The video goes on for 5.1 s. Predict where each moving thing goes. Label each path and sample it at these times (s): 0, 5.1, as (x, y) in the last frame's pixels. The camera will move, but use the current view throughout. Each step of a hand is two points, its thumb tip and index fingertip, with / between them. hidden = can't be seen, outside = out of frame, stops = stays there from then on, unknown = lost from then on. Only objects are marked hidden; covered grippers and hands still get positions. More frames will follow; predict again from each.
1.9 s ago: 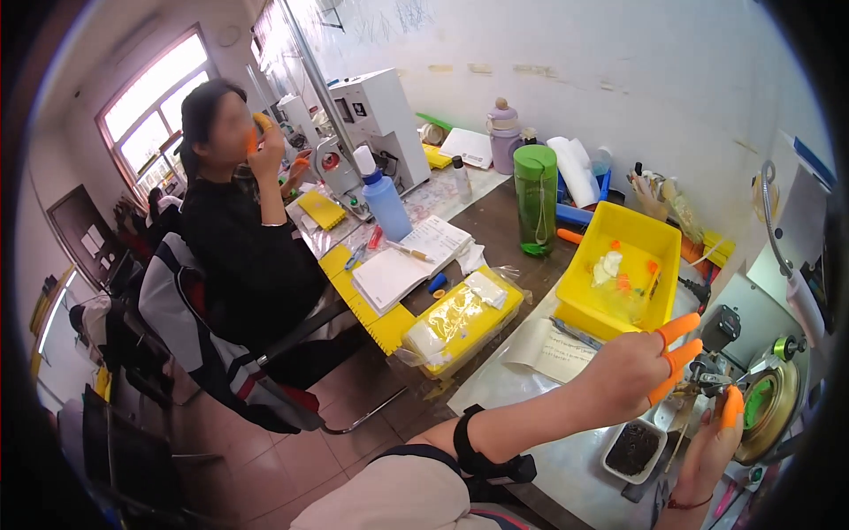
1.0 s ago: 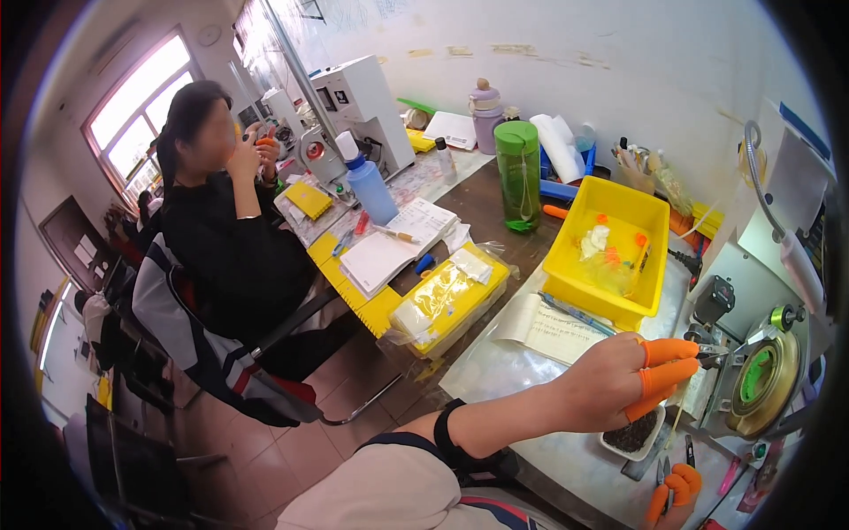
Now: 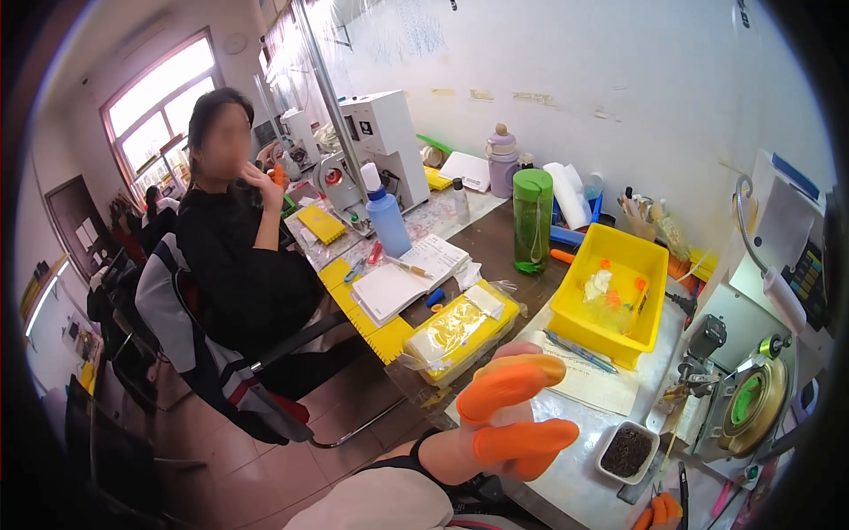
left hand: (568, 421)/(578, 425) (260, 518)/outside
right hand: (652, 509)/(658, 500) (710, 528)/(724, 514)

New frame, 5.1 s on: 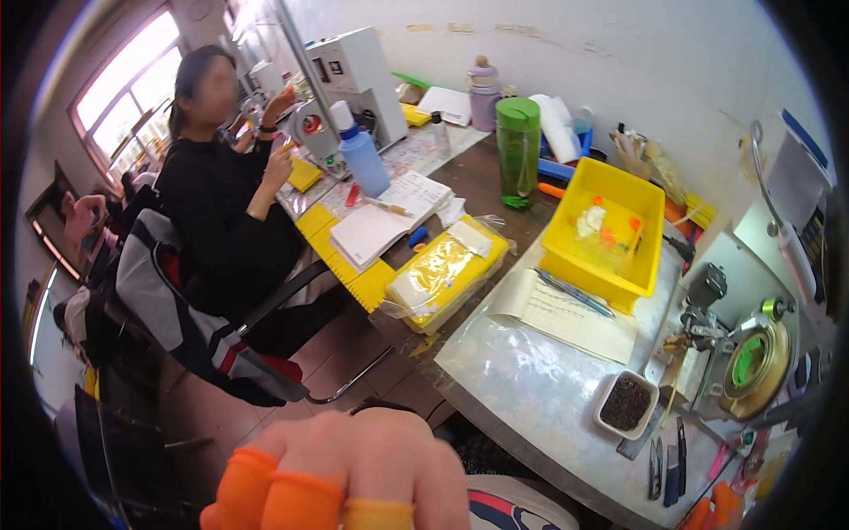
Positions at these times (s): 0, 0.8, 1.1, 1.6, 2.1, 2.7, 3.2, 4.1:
left hand: outside (433, 525)/(478, 529) outside unknown
right hand: (703, 501)/(717, 488) (663, 505)/(675, 493) (633, 496)/(640, 488) (637, 491)/(640, 486) stops

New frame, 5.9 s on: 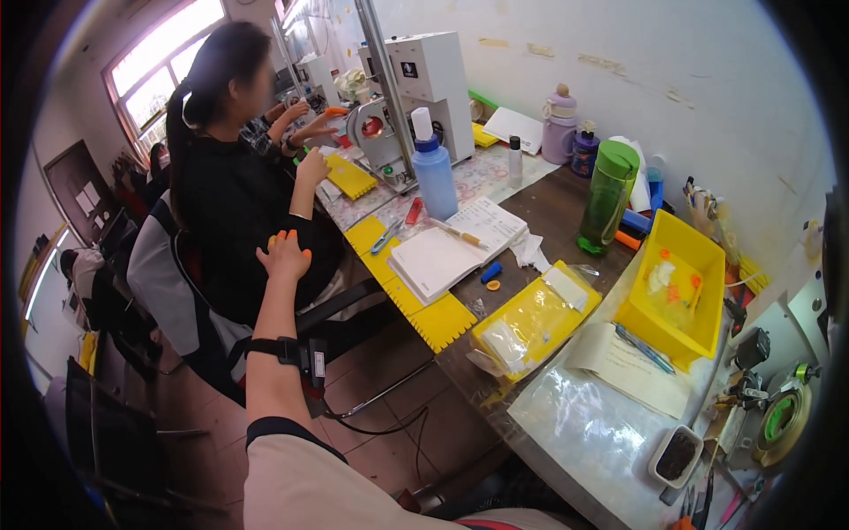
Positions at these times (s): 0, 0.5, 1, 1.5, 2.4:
left hand: (302, 257)/(290, 241) (406, 377)/(498, 311) (735, 411)/(776, 436) outside outside/(674, 527)

